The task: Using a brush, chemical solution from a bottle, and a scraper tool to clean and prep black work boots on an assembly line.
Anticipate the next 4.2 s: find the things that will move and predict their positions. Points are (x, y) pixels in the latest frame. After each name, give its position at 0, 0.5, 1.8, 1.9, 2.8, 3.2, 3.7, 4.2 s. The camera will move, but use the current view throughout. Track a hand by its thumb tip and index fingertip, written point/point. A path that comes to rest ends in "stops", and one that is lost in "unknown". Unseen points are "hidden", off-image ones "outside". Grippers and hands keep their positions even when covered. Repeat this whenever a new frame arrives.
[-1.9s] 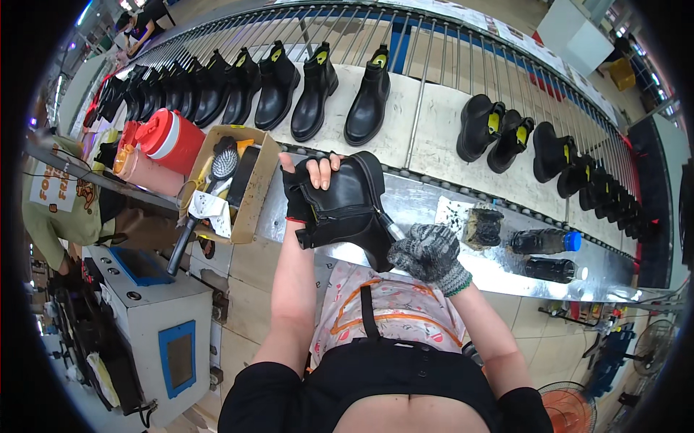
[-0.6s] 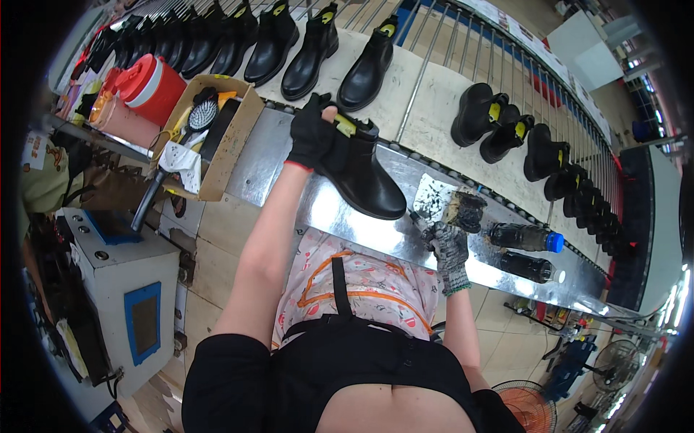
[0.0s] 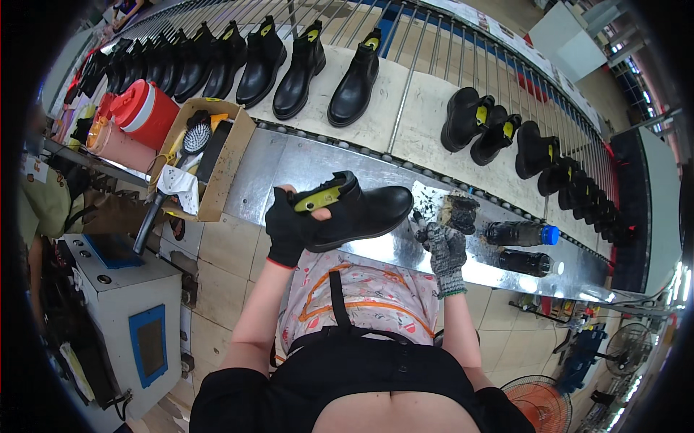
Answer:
black ankle boot: (356, 214) (374, 224) (390, 214) (389, 207) (396, 185) (393, 194) (390, 208) (368, 209)
syringe applicator with black liquid: (420, 222) (417, 230) (437, 275) (434, 276) (462, 213) (473, 183) (458, 210) (458, 261)
left hand: (333, 211)/(293, 193) (354, 260)/(331, 221) (369, 228)/(379, 228) (364, 224)/(375, 223) (361, 195)/(377, 198) (353, 232)/(368, 210) (363, 232)/(363, 212) (348, 235)/(358, 223)
right hand: (428, 227)/(423, 235) (425, 242)/(420, 247) (432, 302)/(430, 302) (434, 298)/(432, 299) (445, 242)/(464, 219) (419, 223)/(449, 188) (417, 238)/(437, 214) (441, 277)/(461, 256)

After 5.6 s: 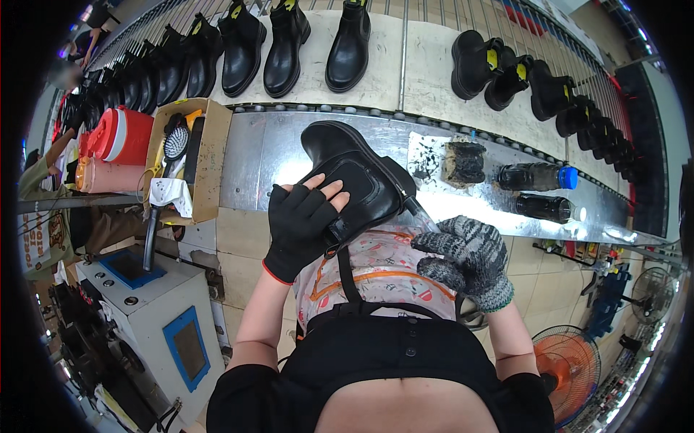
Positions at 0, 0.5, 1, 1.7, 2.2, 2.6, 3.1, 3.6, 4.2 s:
black ankle boot: hidden (356, 183) (351, 174) (349, 176) (350, 176) (351, 176) (352, 177) (351, 176) (289, 153)
syringe applicator with black liquid: (423, 219) (423, 220) (420, 225) (483, 200) (483, 199) (484, 200) (483, 201) (483, 200) (475, 211)
right hand: (421, 265)/(421, 238) (423, 261)/(423, 243) (425, 266)/(420, 253) (512, 209)/(489, 216) (512, 208)/(492, 216) (511, 207)/(493, 216) (509, 205)/(493, 218) (508, 205)/(494, 215) (475, 228)/(485, 207)

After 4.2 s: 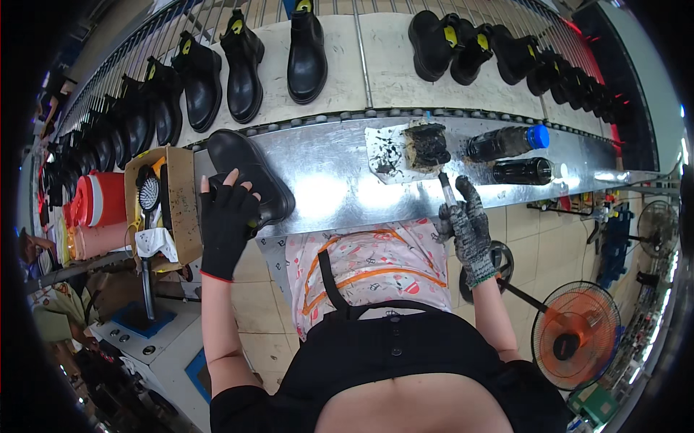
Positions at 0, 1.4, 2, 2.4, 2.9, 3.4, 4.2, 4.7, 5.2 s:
syringe applicator with black liquid: (448, 193) (421, 191) (434, 188) (433, 189) (418, 205) (408, 183) (401, 188) (408, 190) (391, 180)
left hand: (247, 209)/(257, 192) (414, 176)/(416, 168) (428, 175)/(433, 169) (428, 174)/(431, 167) (411, 171)/(417, 174) (387, 139)/(400, 148) (375, 139)/(388, 148) (391, 152)/(402, 159) (371, 145)/(383, 152)
right hand: (450, 210)/(458, 186) (420, 219)/(419, 210) (436, 202)/(434, 210) (433, 205)/(431, 205) (420, 216)/(408, 195) (412, 211)/(407, 173) (411, 229)/(406, 183) (413, 200)/(391, 206) (386, 199)/(393, 187)

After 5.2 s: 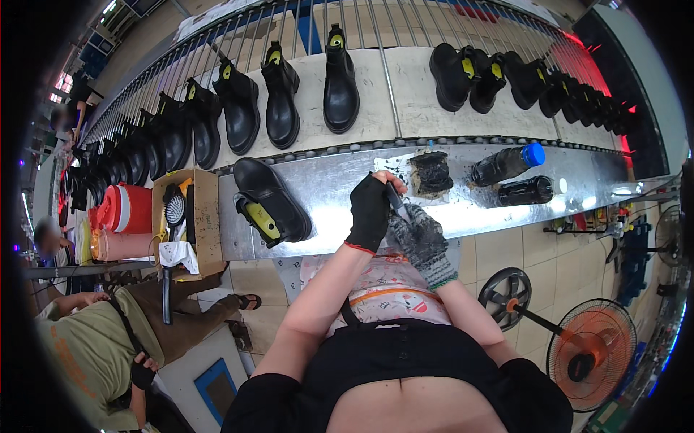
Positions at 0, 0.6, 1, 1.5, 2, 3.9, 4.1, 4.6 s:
syringe applicator with black liquid: (397, 204) (404, 209) (417, 209) (404, 216) stops
left hand: (380, 172)/(392, 179) (369, 167)/(374, 176) (344, 166)/(359, 169) (352, 170)/(362, 169) (372, 170)/(379, 170) (386, 170)/(398, 171) stops
right hand: (396, 222)/(402, 212) (406, 226)/(404, 227) (409, 230)/(428, 205) (453, 150)/(456, 139) (439, 122)/(435, 126) (417, 156)/(400, 151) (414, 156)/(399, 153) (407, 167)/(396, 157)

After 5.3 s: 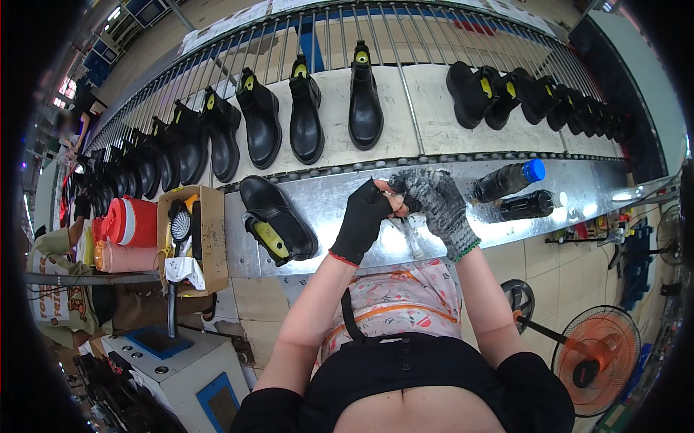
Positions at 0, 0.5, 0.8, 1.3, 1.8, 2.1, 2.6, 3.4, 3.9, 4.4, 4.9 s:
left hand: (397, 197)/(395, 194) (394, 196)/(392, 186) (389, 197)/(392, 181) (362, 186)/(367, 183) (360, 185)/(367, 183) (359, 185)/(366, 183) (356, 185)/(359, 182) (353, 185)/(357, 183) (344, 197)/(347, 194) (344, 195)/(349, 193) (339, 201)/(341, 198)
right hand: (409, 188)/(401, 184) (410, 187)/(400, 179) (420, 172)/(413, 169) (403, 192)/(399, 176) (389, 197)/(388, 177) (383, 201)/(383, 179) (384, 198)/(386, 183) (382, 197)/(378, 186) (448, 167)/(451, 158) (444, 162)/(449, 158) (422, 217)/(425, 200)

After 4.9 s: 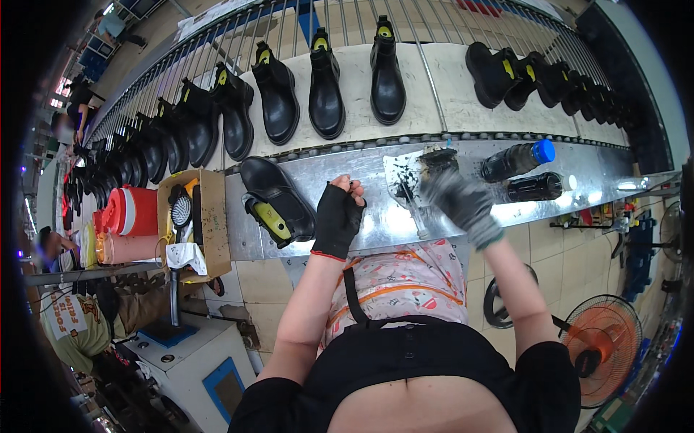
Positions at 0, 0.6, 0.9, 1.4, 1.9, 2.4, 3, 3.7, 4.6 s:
syringe applicator with black liquid: (414, 210) (450, 228) (427, 218) (421, 216) (411, 201) (387, 243) (381, 179) (384, 200) (442, 222)
left hand: (343, 180)/(345, 176) (358, 181)/(358, 176) (380, 177)/(386, 180) (381, 178)/(386, 182) (401, 186)/(409, 178) (406, 219)/(417, 226) (398, 189)/(399, 176) (371, 155)/(380, 161) (328, 239)/(296, 240)
right hand: (429, 196)/(432, 178) (450, 240)/(458, 218) (424, 235)/(432, 208) (421, 235)/(427, 205) (413, 227)/(410, 212) (433, 204)/(420, 188) (448, 166)/(444, 142) (416, 220)/(418, 209) (450, 242)/(446, 236)

